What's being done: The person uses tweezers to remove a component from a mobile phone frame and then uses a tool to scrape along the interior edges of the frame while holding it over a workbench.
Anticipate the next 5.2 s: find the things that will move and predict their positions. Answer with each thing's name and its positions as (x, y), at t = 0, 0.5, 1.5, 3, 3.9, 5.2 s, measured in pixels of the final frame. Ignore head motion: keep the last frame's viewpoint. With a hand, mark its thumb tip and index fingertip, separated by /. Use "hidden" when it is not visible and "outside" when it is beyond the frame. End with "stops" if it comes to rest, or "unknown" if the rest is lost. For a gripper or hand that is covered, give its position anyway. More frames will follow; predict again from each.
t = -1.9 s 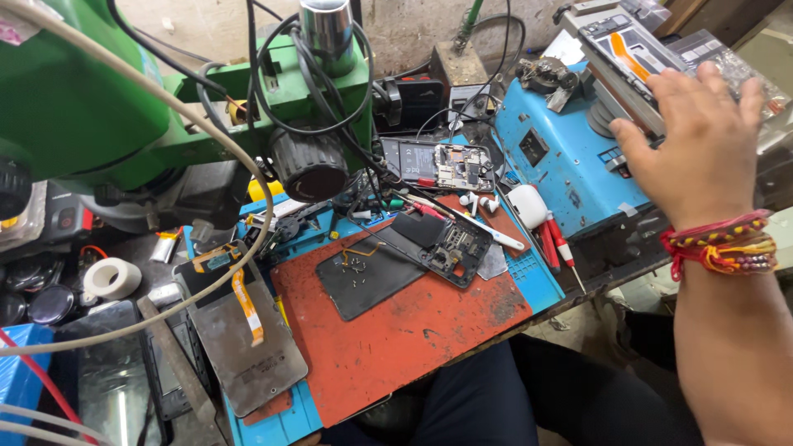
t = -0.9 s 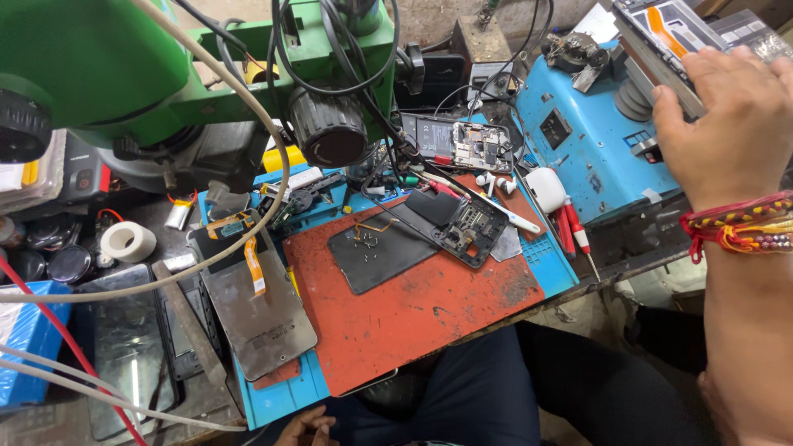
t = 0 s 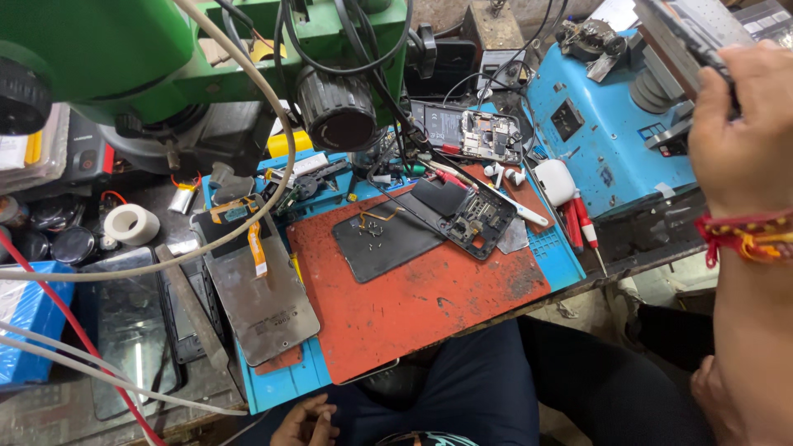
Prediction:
black and silver phone frame: (704, 45) (437, 330) (424, 304) (412, 334) stops
metal tweezers: (539, 192) (539, 192) (539, 192) (551, 340) (528, 331) (516, 328)
left hand: (326, 411)/(323, 398) (349, 440)/(343, 424) (393, 339)/(372, 299) (404, 413)/(394, 338) stops
right hand: (719, 99)/(723, 78) (507, 318)/(486, 295) (573, 239)/(576, 226) (498, 312)/(514, 315) (478, 301)/(494, 305) (470, 298)/(485, 301)

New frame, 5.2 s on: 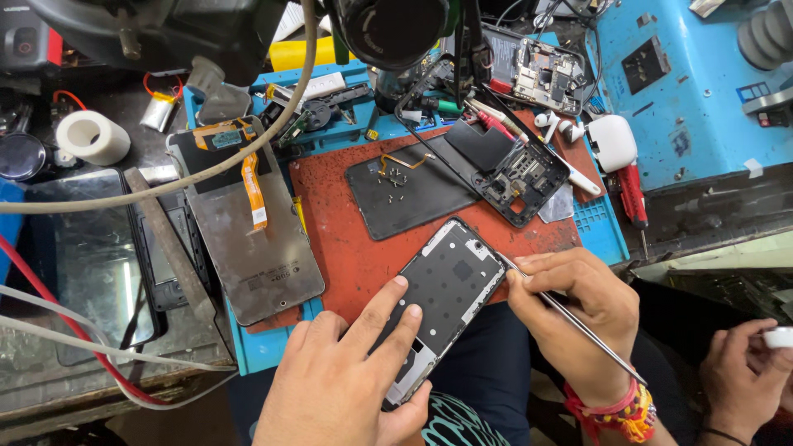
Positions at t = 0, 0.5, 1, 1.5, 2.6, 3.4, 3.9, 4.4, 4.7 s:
metal tweezers: (574, 320) (565, 313) (563, 314) (573, 319) (564, 313) (551, 293) (548, 292) (546, 288) (538, 284)
right hand: (510, 275)/(530, 281) (503, 270)/(522, 273) (502, 272)/(519, 273) (511, 277)/(532, 281) (502, 270)/(521, 272) (495, 258)/(508, 256) (492, 258)/(506, 256) (489, 256)/(504, 255) (483, 248)/(495, 247)

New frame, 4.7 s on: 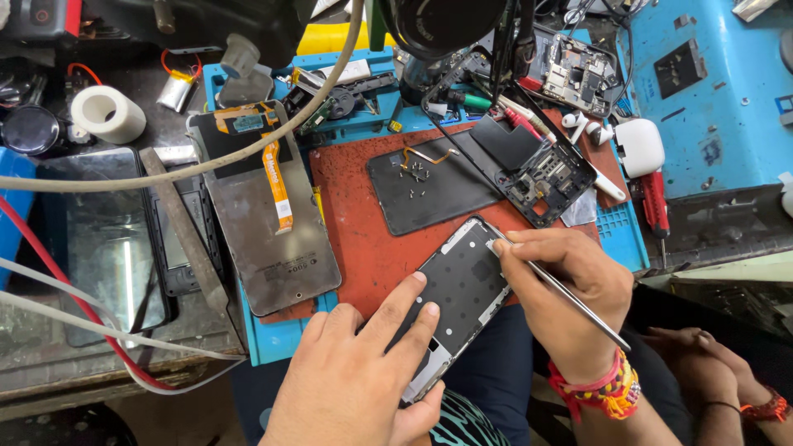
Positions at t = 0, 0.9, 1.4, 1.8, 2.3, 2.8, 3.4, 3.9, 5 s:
metal tweezers: (560, 289) (562, 281) (554, 294) (549, 295) (557, 298) (556, 287) (622, 341) (645, 379) (736, 334)
right hand: (503, 248)/(516, 248) (500, 241)/(516, 242) (499, 255)/(516, 257) (495, 254)/(510, 253) (501, 253)/(517, 255) (495, 246)/(507, 244) (555, 287)/(570, 286) (577, 296)/(572, 279) (637, 260)/(634, 275)

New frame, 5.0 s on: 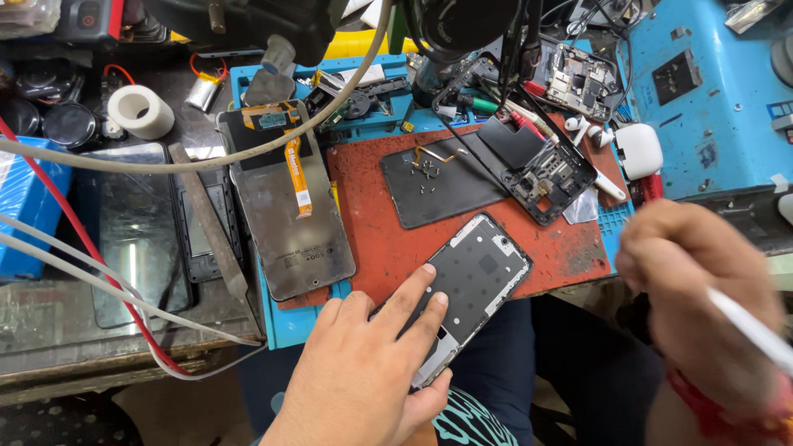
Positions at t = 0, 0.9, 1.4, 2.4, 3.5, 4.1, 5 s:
black and silver phone frame: (462, 297) (448, 332) (413, 379) (443, 405) (436, 404) (447, 407) (451, 414)
metal tweezers: (737, 320) (592, 294) (616, 376) (569, 379) (604, 409) (630, 404) (594, 416)
left hand: (437, 386)/(436, 304) (398, 410)/(425, 346) (309, 380)/(317, 265) (332, 360)/(374, 306) (319, 359)/(369, 302) (337, 371)/(385, 316) (354, 374)/(395, 319)
right hand: (642, 252)/(640, 266) (519, 272)/(512, 258) (513, 336)/(505, 340) (481, 356)/(527, 373) (508, 385)/(503, 383) (524, 379)/(519, 386) (506, 406)/(499, 378)

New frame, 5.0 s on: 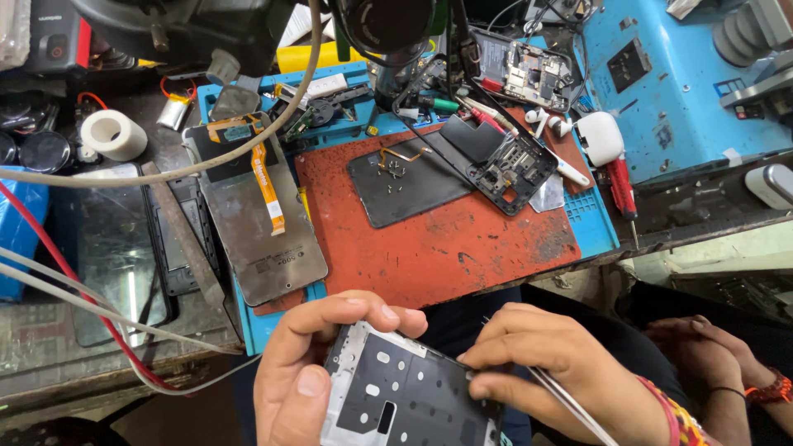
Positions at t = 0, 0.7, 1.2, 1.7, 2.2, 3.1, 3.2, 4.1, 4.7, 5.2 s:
black and silver phone frame: (413, 396) (386, 381) (406, 397) (404, 405) (406, 400) (414, 401) (412, 398) (417, 387) (421, 394) (422, 377)
metal tweezers: (560, 393) (605, 395) (551, 393) (564, 389) (567, 394) (512, 416) (513, 416) (545, 395) (561, 394) (608, 368)
left hand: (314, 363)/(360, 311) (292, 340)/(334, 282) (309, 369)/(361, 312) (309, 375)/(365, 321) (301, 375)/(358, 313) (356, 379)/(391, 320) (353, 373)/(389, 317) (329, 352)/(376, 301) (336, 355)/(385, 300) (325, 319)/(372, 275)
right hand: (478, 391)/(470, 364) (526, 343)/(528, 343) (465, 362)/(483, 373) (470, 370)/(487, 380) (476, 376)/(479, 382) (468, 364)/(468, 351) (469, 358)/(472, 349) (460, 357)/(465, 361) (473, 366)/(481, 368) (545, 314)/(530, 324)

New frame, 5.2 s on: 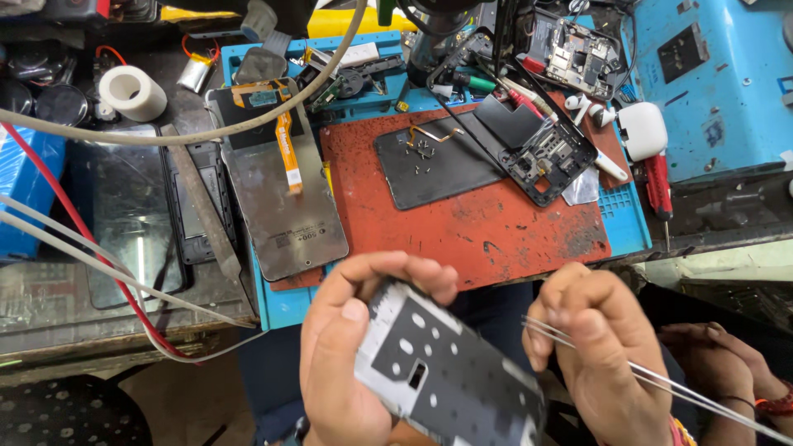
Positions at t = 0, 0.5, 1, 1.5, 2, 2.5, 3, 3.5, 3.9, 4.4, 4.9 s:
black and silver phone frame: (449, 369) (413, 293) (411, 286) (410, 286) (400, 290) (391, 292) (406, 315) (440, 377) (450, 399) (460, 406) (465, 403)
metal tweezers: (644, 374) (605, 316) (589, 300) (579, 303) (508, 279) (471, 266) (480, 264) (612, 365) (526, 395) (535, 398) (558, 394)
left hand: (350, 302)/(399, 259) (311, 258)/(339, 204) (311, 252)/(335, 203) (315, 257)/(336, 205) (313, 265)/(327, 199) (295, 265)/(322, 196) (306, 274)/(342, 198) (362, 308)/(405, 241) (406, 352)/(438, 276) (420, 360)/(443, 281) (426, 354)/(462, 286)
right hand: (577, 313)/(560, 321) (518, 291)/(536, 287) (510, 281)/(533, 254) (496, 280)/(515, 277) (433, 263)/(453, 261) (394, 259)/(417, 250) (403, 266)/(422, 257) (521, 310)/(525, 296) (459, 358)/(453, 349) (477, 347)/(463, 345) (519, 373)/(553, 388)

